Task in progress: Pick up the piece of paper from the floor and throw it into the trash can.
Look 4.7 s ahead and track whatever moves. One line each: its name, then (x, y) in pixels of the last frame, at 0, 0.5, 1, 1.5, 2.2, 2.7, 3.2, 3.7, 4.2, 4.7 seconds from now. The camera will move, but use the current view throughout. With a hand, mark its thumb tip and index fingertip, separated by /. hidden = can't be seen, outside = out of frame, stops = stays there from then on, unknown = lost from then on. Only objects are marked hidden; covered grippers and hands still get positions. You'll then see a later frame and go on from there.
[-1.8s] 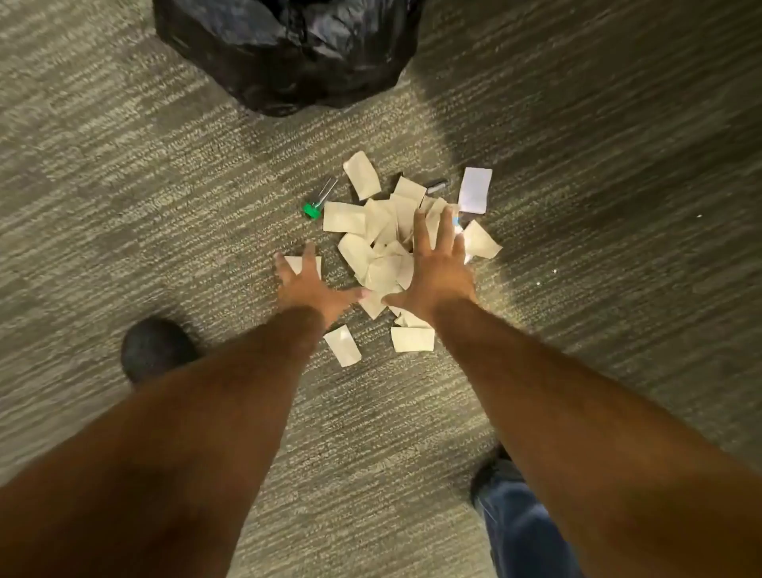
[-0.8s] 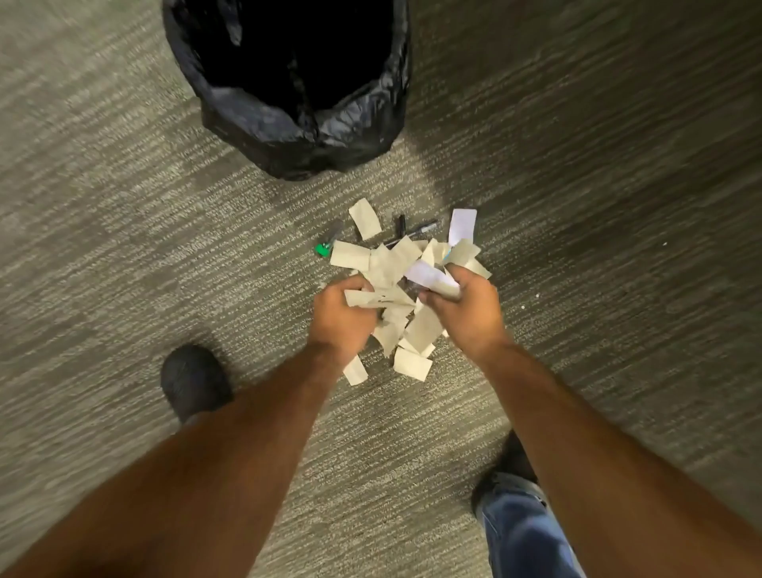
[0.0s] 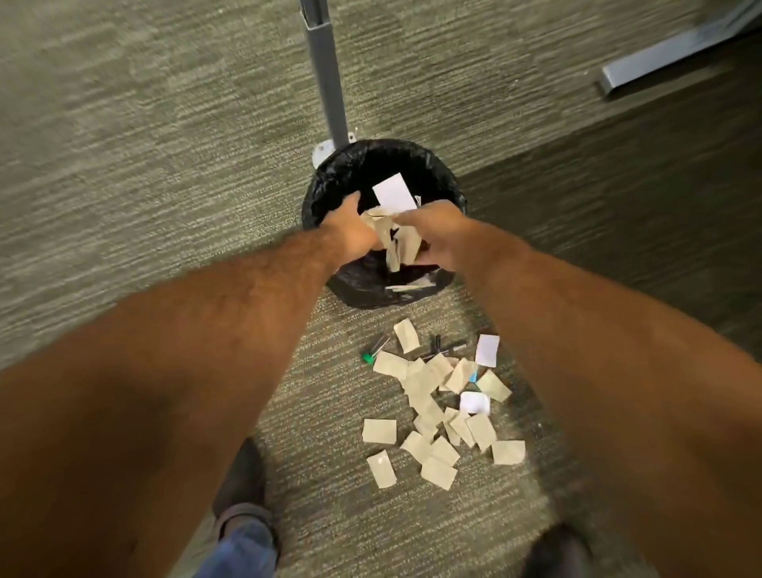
bunch of beige paper scraps: (379, 226) (384, 255) stops
bunch of beige and white paper scraps: (402, 226) (397, 252) stops
bunch of beige paper scraps: hidden hidden hidden (408, 332) (409, 343) (407, 385) (406, 390) (411, 405) (400, 413) (395, 453)
bunch of beige paper scraps: hidden hidden hidden (440, 380) (426, 385) (453, 399) (442, 395) (447, 377) (457, 441) (440, 442)
left hand: (378, 245)/(359, 198) (384, 334)/(392, 316) (427, 404)/(425, 364) (410, 390)/(416, 391) (400, 347)/(416, 337) (401, 396)/(419, 366) (392, 392)/(412, 375) (409, 415)/(419, 389) (401, 419)/(402, 409) (392, 461)/(393, 426)
right hand: (387, 223)/(398, 222) (455, 308)/(452, 302) (457, 410)/(461, 379) (452, 344)/(439, 317) (447, 394)/(435, 388) (465, 408)/(460, 395) (468, 401)/(451, 386) (466, 383)/(457, 366) (467, 458)/(464, 447) (460, 452)/(446, 435)

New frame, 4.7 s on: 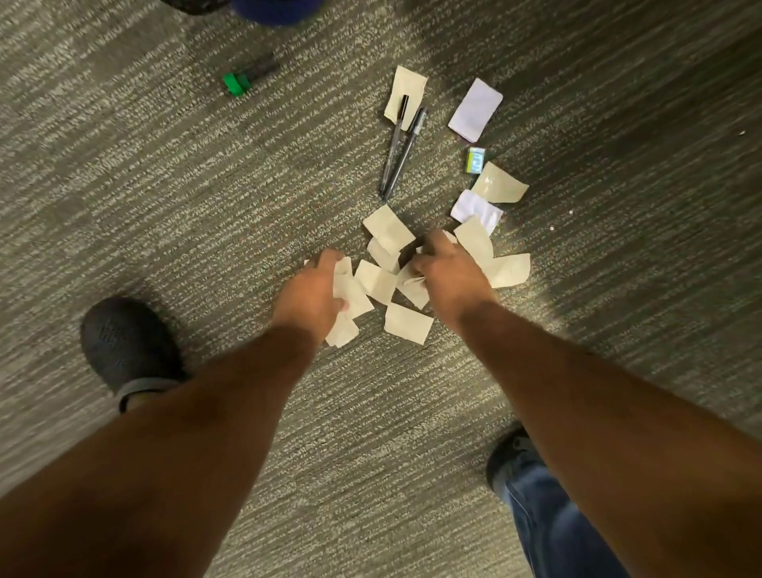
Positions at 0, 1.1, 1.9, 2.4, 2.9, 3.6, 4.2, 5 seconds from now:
bunch of beige paper scraps: (346, 294) (330, 177) outside outside hidden hidden hidden hidden
bunch of beige paper scraps: (414, 280) (430, 164) outside outside hidden hidden hidden hidden
bunch of beige paper scraps: hidden hidden (384, 231) (384, 231) (394, 228) (382, 283) (377, 264) (351, 329)
bunch of beige and white paper scraps: hidden hidden (480, 236) (480, 236) (479, 233) (473, 282) (453, 279) (443, 290)
left hand: (340, 303)/(336, 257) (336, 180)/(318, 168) outside (341, 203)/(344, 184) (411, 248)/(377, 208) (383, 298)/(382, 267) (380, 285)/(365, 246) (321, 318)/(353, 299)
right hand: (436, 279)/(415, 260) (404, 142)/(407, 138) outside (468, 165)/(472, 150) (463, 256)/(512, 221) (474, 298)/(482, 276) (439, 302)/(445, 284) (438, 306)/(443, 275)

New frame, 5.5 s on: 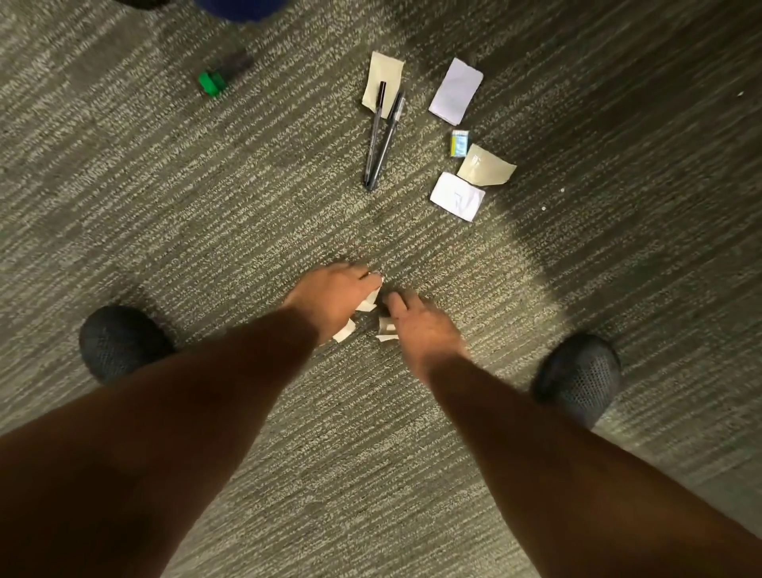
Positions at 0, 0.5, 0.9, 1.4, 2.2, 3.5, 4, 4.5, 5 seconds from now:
bunch of beige paper scraps: (357, 312) (376, 283) (361, 277) (357, 319) (354, 114) (300, 14) outside outside outside
bunch of beige and white paper scraps: (388, 328) (436, 265) (446, 203) (431, 212) (441, 97) outside outside outside outside
left hand: (342, 298)/(377, 271) (354, 289)/(380, 262) (357, 300)/(364, 265) (334, 320)/(360, 284) (369, 126)/(344, 84) outside outside outside (229, 104)/(227, 74)
right hand: (423, 339)/(388, 295) (453, 261)/(449, 250) (475, 212)/(461, 202) (476, 212)/(435, 161) (442, 119)/(447, 91) outside outside outside (385, 130)/(387, 121)

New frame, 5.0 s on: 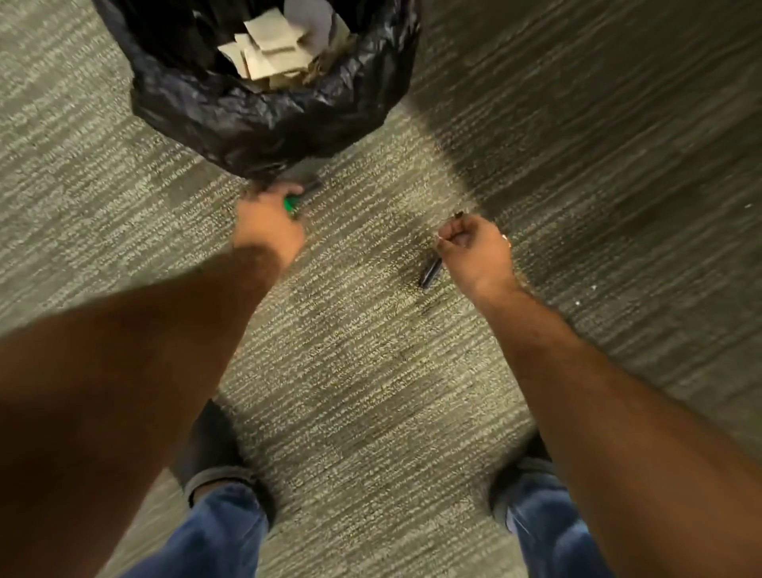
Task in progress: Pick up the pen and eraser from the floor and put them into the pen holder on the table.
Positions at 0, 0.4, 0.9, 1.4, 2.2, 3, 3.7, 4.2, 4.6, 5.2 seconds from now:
green-capped screwdriver: (296, 198) (364, 222) (421, 244) (426, 287) (391, 293) (392, 279) (464, 347) (494, 365) (494, 365) hidden
pair of black pens: (433, 265) (448, 247) (454, 252) (459, 252) (439, 247) (382, 271) hidden hidden hidden hidden
eraser in blue and yellow sleeve: (495, 245) (495, 245) (495, 245) (495, 245) (489, 254) (463, 260) hidden hidden hidden hidden
left hand: (302, 221)/(301, 196) (374, 239)/(369, 211) (424, 264)/(419, 240) (465, 239)/(437, 238) (440, 235)/(438, 230) (395, 267)/(414, 251) unknown
right hand: (440, 245)/(442, 238) (436, 254)/(457, 252) (450, 268)/(455, 265) (458, 274)/(465, 269) (477, 251)/(489, 241) (471, 280)/(470, 249) unknown

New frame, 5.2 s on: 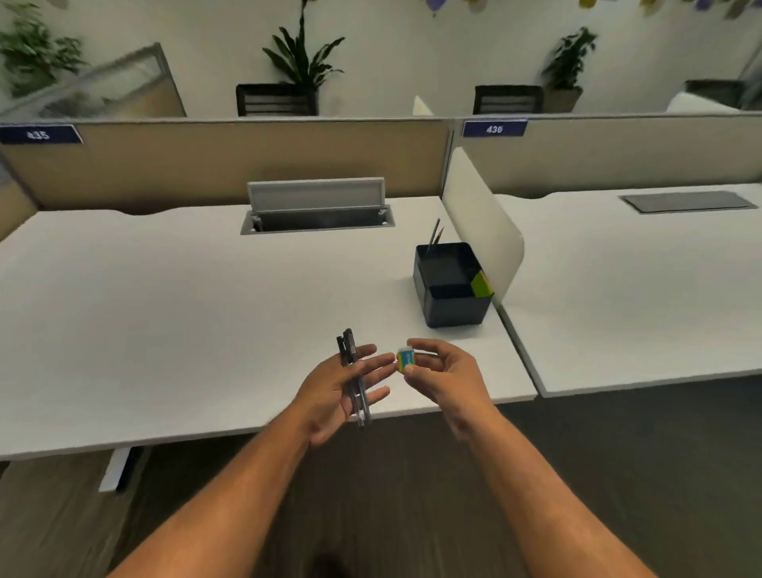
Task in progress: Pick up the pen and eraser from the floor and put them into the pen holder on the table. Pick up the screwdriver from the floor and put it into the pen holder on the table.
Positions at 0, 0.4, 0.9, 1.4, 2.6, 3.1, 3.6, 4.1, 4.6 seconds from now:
pair of black pens: (355, 377) (380, 310) (407, 271) (433, 230) hidden (427, 249) stops
eraser in blue and yellow sleeve: (406, 359) (425, 298) (450, 263) (469, 253) (466, 271) (461, 285) hidden hidden hidden
left hand: (365, 357)/(375, 350) (387, 293)/(402, 292) (411, 258)/(425, 253) (441, 227)/(448, 219) (449, 248)/(439, 227) (411, 269)/(398, 250) (407, 301)/(402, 285) (352, 358)/(347, 340) (229, 564)/(205, 548)
right hand: (404, 369)/(408, 343) (424, 308)/(429, 289) (452, 268)/(455, 252) (469, 258)/(470, 244) (468, 278)/(463, 257) (464, 289)/(457, 269) (460, 296)/(457, 277) (394, 340)/(393, 317) (293, 509)/(281, 479)

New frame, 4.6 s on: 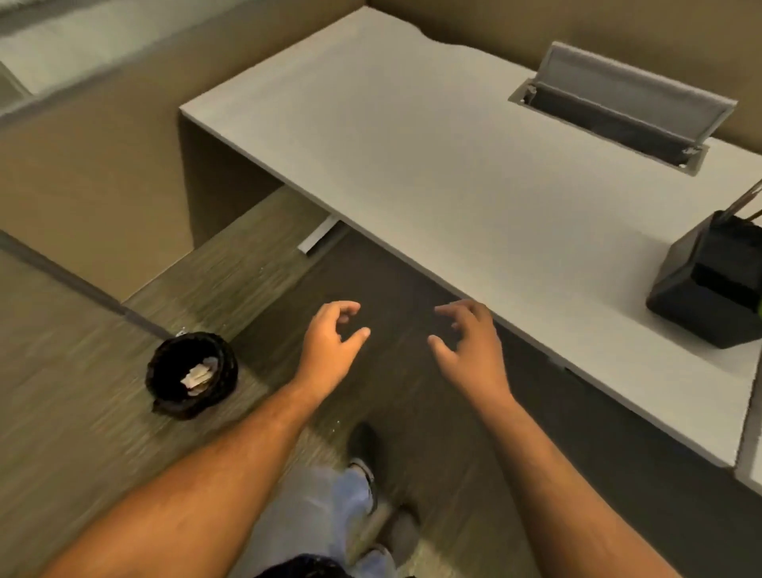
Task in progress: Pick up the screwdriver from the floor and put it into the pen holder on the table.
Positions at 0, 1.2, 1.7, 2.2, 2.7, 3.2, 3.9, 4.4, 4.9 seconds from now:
green-capped screwdriver: hidden (224, 435) (245, 443) (246, 428) (287, 373) (458, 310) (665, 241) outside outside
left hand: (366, 334)/(360, 312) (215, 447)/(216, 433) (218, 457)/(224, 443) (235, 438)/(239, 425) (290, 378)/(293, 366) (439, 311)/(447, 289) (646, 239)/(657, 221) (748, 246)/outside (731, 239)/(741, 232)
right hand: (428, 338)/(433, 312) (239, 444)/(243, 432) (247, 469)/(246, 454) (253, 440)/(245, 438) (300, 390)/(301, 375) (464, 334)/(470, 319) (652, 247)/(667, 242) outside outside

